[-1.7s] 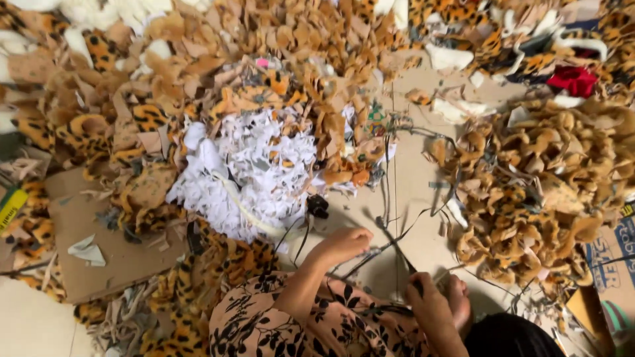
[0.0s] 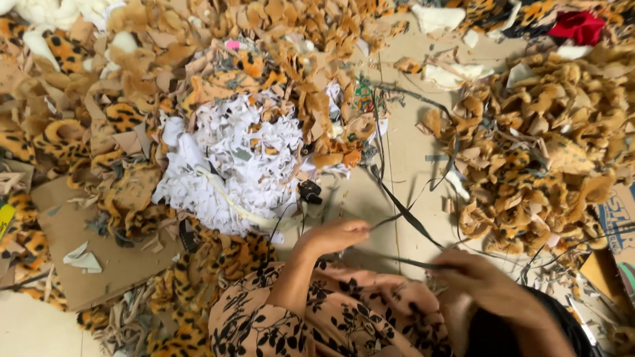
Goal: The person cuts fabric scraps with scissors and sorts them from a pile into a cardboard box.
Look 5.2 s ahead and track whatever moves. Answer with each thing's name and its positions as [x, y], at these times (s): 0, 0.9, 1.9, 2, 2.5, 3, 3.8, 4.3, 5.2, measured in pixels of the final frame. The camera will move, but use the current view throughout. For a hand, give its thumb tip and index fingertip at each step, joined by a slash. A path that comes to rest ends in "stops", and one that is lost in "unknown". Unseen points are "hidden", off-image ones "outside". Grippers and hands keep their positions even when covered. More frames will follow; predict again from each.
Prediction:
black plastic strap: [409, 218] [414, 238] [386, 219] [399, 130] stops
cardboard piece with blue band: [621, 233] [621, 233] [621, 233] [621, 233] [601, 248] outside [376, 216] [384, 221] [386, 220]
left hand: [369, 237]/[370, 227] [370, 232]/[371, 235] [396, 223]/[402, 200] [460, 238]/[477, 207] [588, 279]/outside [431, 222]/[415, 178] [341, 261]/[322, 238] [350, 232]/[330, 209] [380, 247]/[371, 205]
right hand: [439, 274]/[425, 276] [444, 208]/[442, 200] [582, 278]/[588, 268] [585, 280]/[601, 266] [625, 301]/[625, 275] outside [422, 262]/[408, 251] [410, 269]/[409, 257] [376, 269]/[404, 224]

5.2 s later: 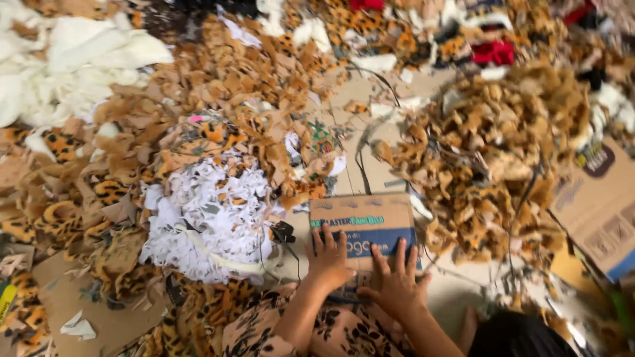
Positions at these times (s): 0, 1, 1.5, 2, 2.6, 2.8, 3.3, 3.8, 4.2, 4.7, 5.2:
leopard-print fur strip: hidden [502, 161] [507, 164] [467, 168] [349, 206] [357, 230] [359, 213] [348, 216] [351, 214] [361, 201] [321, 211]
bunch of tan fur scraps: hidden hidden hidden hidden hidden hidden hidden hidden [467, 167] [481, 134] [390, 176]
left hand: [355, 267]/[342, 229] [364, 233]/[349, 208] [374, 234]/[365, 205] [347, 206]/[353, 198] [331, 201]/[332, 201] [333, 204]/[331, 209] [328, 217]/[331, 201] [325, 219]/[327, 203] [330, 218]/[330, 200] [369, 219]/[367, 195] [347, 203]/[361, 201]
right hand: [356, 289]/[376, 242] [361, 244]/[361, 220] [483, 164]/[492, 149] [475, 161]/[494, 162] [355, 225]/[364, 216] [349, 240]/[348, 232] [403, 224]/[406, 220] [382, 221]/[385, 215] [377, 220]/[373, 215] [461, 137]/[476, 129] [388, 205]/[377, 206]

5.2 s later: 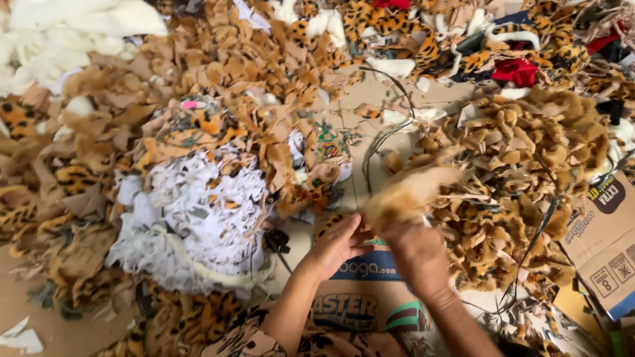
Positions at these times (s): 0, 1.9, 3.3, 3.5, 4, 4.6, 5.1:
bunch of tan fur scraps: [409, 193] [446, 290] [360, 279] [361, 278] [369, 283] stops
bunch of tan fur scraps: hidden hidden hidden hidden [446, 200] [403, 170] [363, 224]
left hand: [358, 218]/[371, 216] [311, 206]/[316, 189] [355, 225]/[346, 194] [376, 246]/[368, 213] [366, 235]/[359, 206] [351, 218]/[350, 194] [364, 236]/[370, 226]
right hand: [403, 225]/[390, 224] outside/[497, 323] [342, 300]/[356, 252] [346, 298]/[355, 256] [433, 205]/[442, 194] [404, 180]/[407, 176] [370, 235]/[363, 215]

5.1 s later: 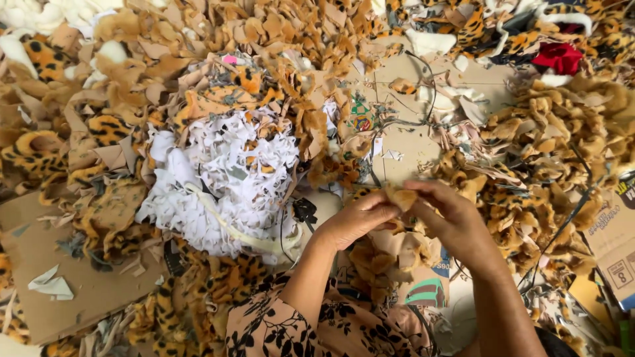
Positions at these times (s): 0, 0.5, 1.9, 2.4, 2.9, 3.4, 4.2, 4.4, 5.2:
bunch of tan fur scraps: [402, 198] [456, 197] [395, 245] [394, 250] [391, 254] [387, 254] [404, 266] [404, 266] hidden
bunch of tan fur scraps: hidden hidden hidden hidden hidden [493, 246] [518, 241] [525, 242] [401, 249]
left hand: [401, 211]/[406, 202] [390, 204]/[406, 191] [353, 184]/[361, 176] [347, 180]/[354, 170] [350, 180]/[359, 170] [399, 216]/[397, 186] [412, 230]/[414, 198] [418, 235]/[423, 205] [376, 182]/[388, 185]
right hand: [411, 209]/[406, 188] [487, 197]/[492, 185] [386, 258]/[374, 251] [420, 275]/[418, 257] [407, 272]/[418, 243] [373, 254]/[385, 227] [497, 244]/[507, 255] [512, 249]/[512, 255] [444, 294]/[445, 291]

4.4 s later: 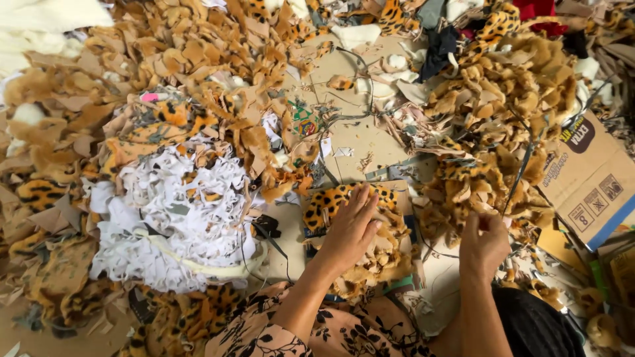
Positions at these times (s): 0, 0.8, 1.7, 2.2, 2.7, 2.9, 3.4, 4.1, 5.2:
bunch of tan fur scraps: [478, 206] [353, 244] [353, 238] [355, 266] stops
leopard-print fur scrap: hidden [451, 204] [451, 204] [451, 205] [403, 222] [382, 201] [367, 213] [377, 211] [377, 211]
left hand: [378, 223]/[377, 192] [323, 182]/[340, 181] [351, 195]/[358, 186] [400, 236]/[407, 211] [373, 207]/[376, 194] [338, 182]/[342, 176] [344, 212]/[351, 214] [371, 218]/[378, 196] [335, 200]/[344, 195]
right hand: [474, 214]/[476, 219] [417, 273]/[417, 270] [327, 279]/[326, 251] [456, 224]/[470, 217] [410, 227]/[417, 212] [385, 221]/[381, 217] [351, 242]/[357, 211] [440, 205]/[452, 198] [399, 236]/[408, 216]

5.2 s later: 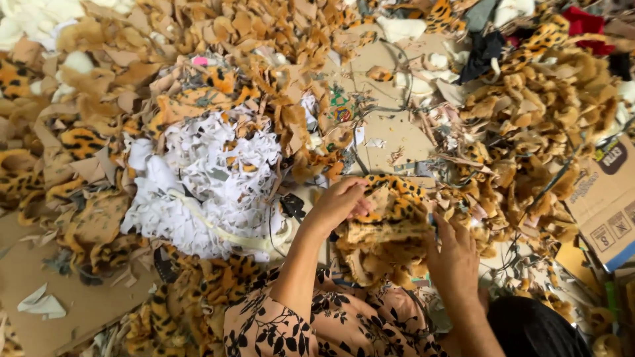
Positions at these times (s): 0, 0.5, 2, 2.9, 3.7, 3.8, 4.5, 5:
leopard-print fur scrap: hidden hidden [506, 181] [400, 205] [445, 201] [436, 205] [419, 204] [428, 200]
left hand: [364, 190]/[372, 186] [385, 212]/[383, 215] [389, 211]/[397, 209] [393, 189]/[408, 186] [382, 183]/[389, 174] [379, 183]/[386, 174] [378, 181]/[381, 175] [365, 171]/[367, 166]
right hand: [421, 233]/[431, 215] [363, 246]/[376, 224] [530, 182]/[532, 180] [424, 210]/[424, 203] [456, 217]/[463, 208] [446, 227]/[448, 221] [392, 231]/[407, 205] [400, 224]/[420, 198]

